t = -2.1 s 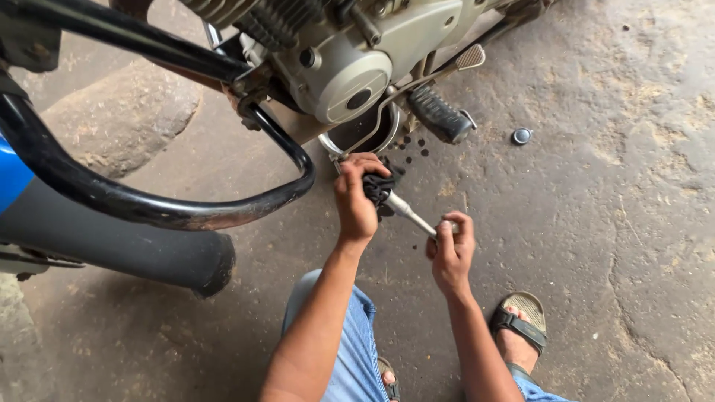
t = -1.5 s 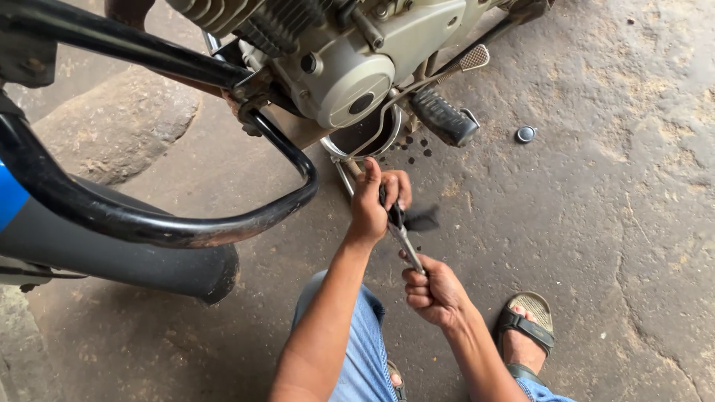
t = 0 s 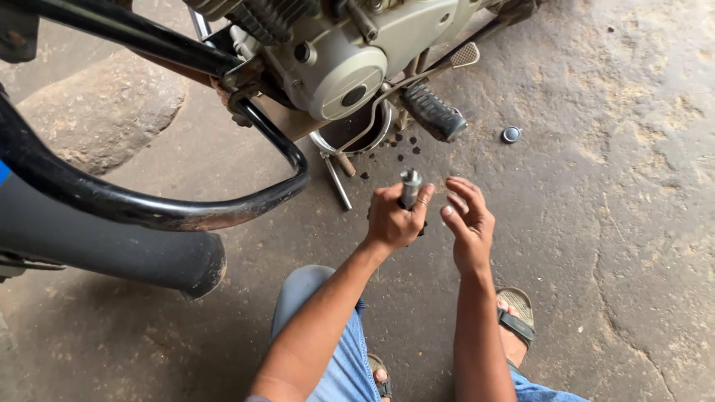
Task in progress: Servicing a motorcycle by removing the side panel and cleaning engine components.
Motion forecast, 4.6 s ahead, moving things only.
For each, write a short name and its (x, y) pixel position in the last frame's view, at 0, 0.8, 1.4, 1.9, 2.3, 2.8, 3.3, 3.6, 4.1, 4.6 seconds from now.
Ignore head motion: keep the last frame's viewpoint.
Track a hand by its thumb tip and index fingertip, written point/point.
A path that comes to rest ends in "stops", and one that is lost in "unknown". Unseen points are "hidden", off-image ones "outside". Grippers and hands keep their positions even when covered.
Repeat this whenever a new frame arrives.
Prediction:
black cleaning rag: (416, 223) (401, 198) (366, 222) (373, 200) (399, 206) (385, 217) (390, 195) (443, 193) (391, 214) hidden
metal socket extension bar: (410, 190) (430, 182) (404, 208) (403, 224) (401, 236) stops
left hand: (427, 183)/(416, 207) (415, 195)/(398, 208) (392, 199)/(369, 214) (359, 165)/(379, 169) (371, 169)/(392, 168) (359, 163)/(373, 154) (433, 264)/(436, 190) (445, 265)/(462, 210) (368, 166)/(401, 188) (368, 166)/(377, 190)
right hand: (441, 208)/(449, 182) (416, 194)/(423, 185) (397, 197)/(408, 201) (381, 205)/(384, 184) (418, 197)/(413, 203) (387, 231)/(385, 200) (390, 207)/(389, 196) (416, 212)/(418, 194) (460, 225)/(422, 179) (361, 272)/(368, 190)

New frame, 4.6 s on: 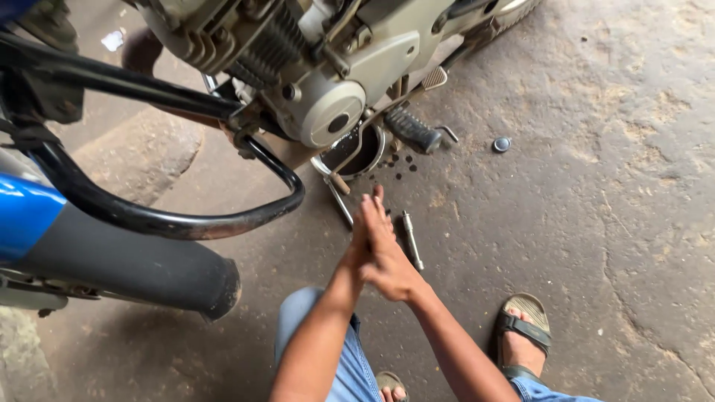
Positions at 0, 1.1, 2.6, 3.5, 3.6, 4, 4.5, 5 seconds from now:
black cleaning rag: hidden (389, 246) (372, 221) (415, 245) stops
left hand: (366, 184)/(377, 206) (361, 178)/(393, 203) (427, 241)/(426, 202) (372, 278)/(355, 261) (365, 284)/(347, 268) (380, 281)/(362, 266) (421, 226)/(402, 234) (475, 218)/(467, 228)
right hand: (359, 280)/(363, 203) (390, 268)/(377, 207) (386, 217)/(385, 210) (357, 169)/(356, 153) (356, 166)/(354, 150) (357, 164)/(362, 159) (410, 151)/(398, 146) (487, 249)/(463, 214)

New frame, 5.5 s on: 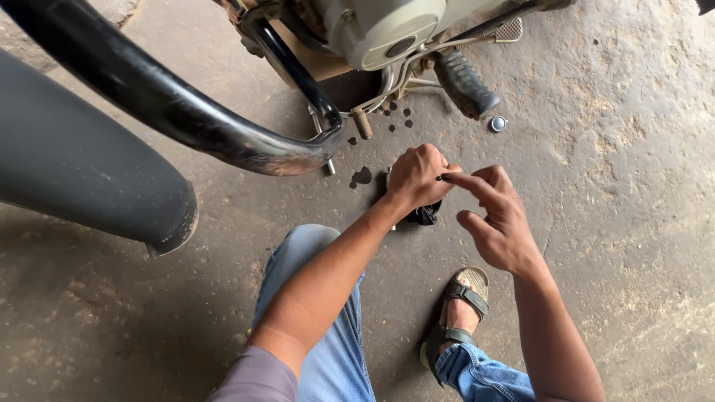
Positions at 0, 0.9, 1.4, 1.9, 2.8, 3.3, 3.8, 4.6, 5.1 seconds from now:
left hand: (459, 168)/(434, 185) (432, 158)/(418, 180) (428, 158)/(413, 179) (428, 158)/(412, 180) (426, 159)/(411, 182) (426, 157)/(410, 180) (425, 157)/(408, 180) (423, 158)/(404, 180) (419, 158)/(403, 179)
right hand: (463, 217)/(450, 180) (476, 193)/(472, 196) (457, 202)/(459, 196) (460, 207)/(465, 199) (454, 223)/(467, 221) (452, 227)/(462, 220) (446, 221)/(451, 215) (445, 216)/(448, 209) (441, 202)/(440, 199)

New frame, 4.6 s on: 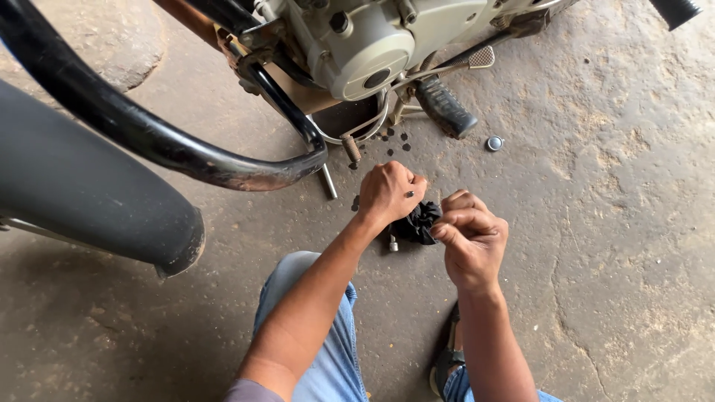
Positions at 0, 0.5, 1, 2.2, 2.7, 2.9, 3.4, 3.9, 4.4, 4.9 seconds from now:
black cleaning rag: (418, 223) (418, 223) (418, 223) (418, 223) (433, 193) (403, 210) (393, 229) (422, 189) (389, 202) (390, 183)
left hand: (419, 177)/(403, 199) (416, 177)/(401, 198) (414, 179)/(400, 200) (409, 176)/(396, 199) (405, 180)/(399, 171) (392, 198)/(388, 173) (369, 167)/(369, 144) (430, 176)/(423, 154) (399, 159)/(385, 190) (358, 138)/(400, 158)
right hand: (435, 229)/(439, 223) (433, 215)/(432, 213) (443, 225)/(440, 218) (431, 195)/(433, 177) (452, 176)/(445, 195) (409, 184)/(406, 197) (400, 208)/(401, 225) (433, 181)/(409, 192) (388, 232)/(411, 219) (392, 201)/(386, 164)

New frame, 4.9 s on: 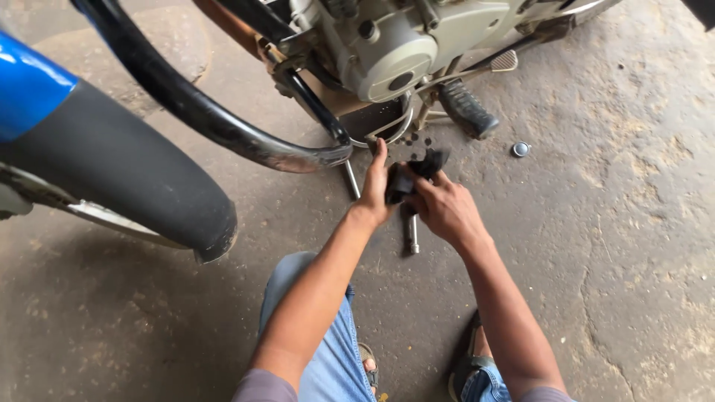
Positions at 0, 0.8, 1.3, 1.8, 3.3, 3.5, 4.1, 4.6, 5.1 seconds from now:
black cleaning rag: (410, 179) (418, 196) (411, 188) (406, 199) (398, 201) (390, 193) (390, 193) (385, 180) (417, 203)
left hand: (381, 139)/(423, 160) (407, 155)/(411, 183) (390, 147)/(410, 172) (389, 154)/(407, 181) (382, 151)/(398, 188) (364, 152)/(391, 176) (379, 151)/(382, 172) (370, 141)/(380, 170) (402, 170)/(410, 181)
right hand: (414, 202)/(408, 165) (408, 206)/(409, 204) (416, 202)/(429, 175) (410, 210)/(410, 206) (407, 195)/(410, 189) (441, 183)/(419, 165) (429, 183)/(373, 190) (421, 231)/(404, 173) (442, 191)/(411, 159)

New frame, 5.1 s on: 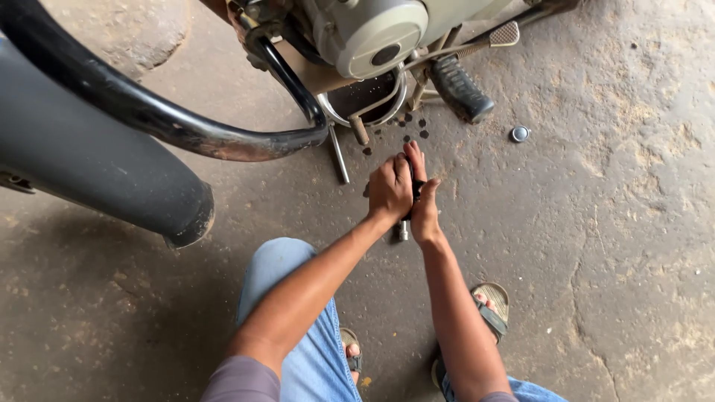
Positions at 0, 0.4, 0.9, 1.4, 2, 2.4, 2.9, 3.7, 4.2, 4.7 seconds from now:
black cleaning rag: (416, 190) (395, 202) (399, 197) (393, 199) (393, 199) (393, 199) (393, 199) (393, 199) (393, 199) hidden
left hand: (401, 155)/(409, 166) (379, 137)/(395, 165) (396, 159)/(407, 167) (367, 142)/(367, 138) (350, 138)/(358, 145) (372, 142)/(381, 151) (451, 181)/(448, 176) (483, 145)/(474, 123) (440, 77)/(422, 54) (346, 45)/outside
right hand: (442, 181)/(411, 143) (429, 192)/(397, 153) (423, 167)/(412, 153) (408, 168)/(410, 145) (411, 159)/(406, 149) (350, 202)/(362, 141) (448, 247)/(444, 180) (469, 57)/(471, 30) (477, 75)/(485, 48) unknown

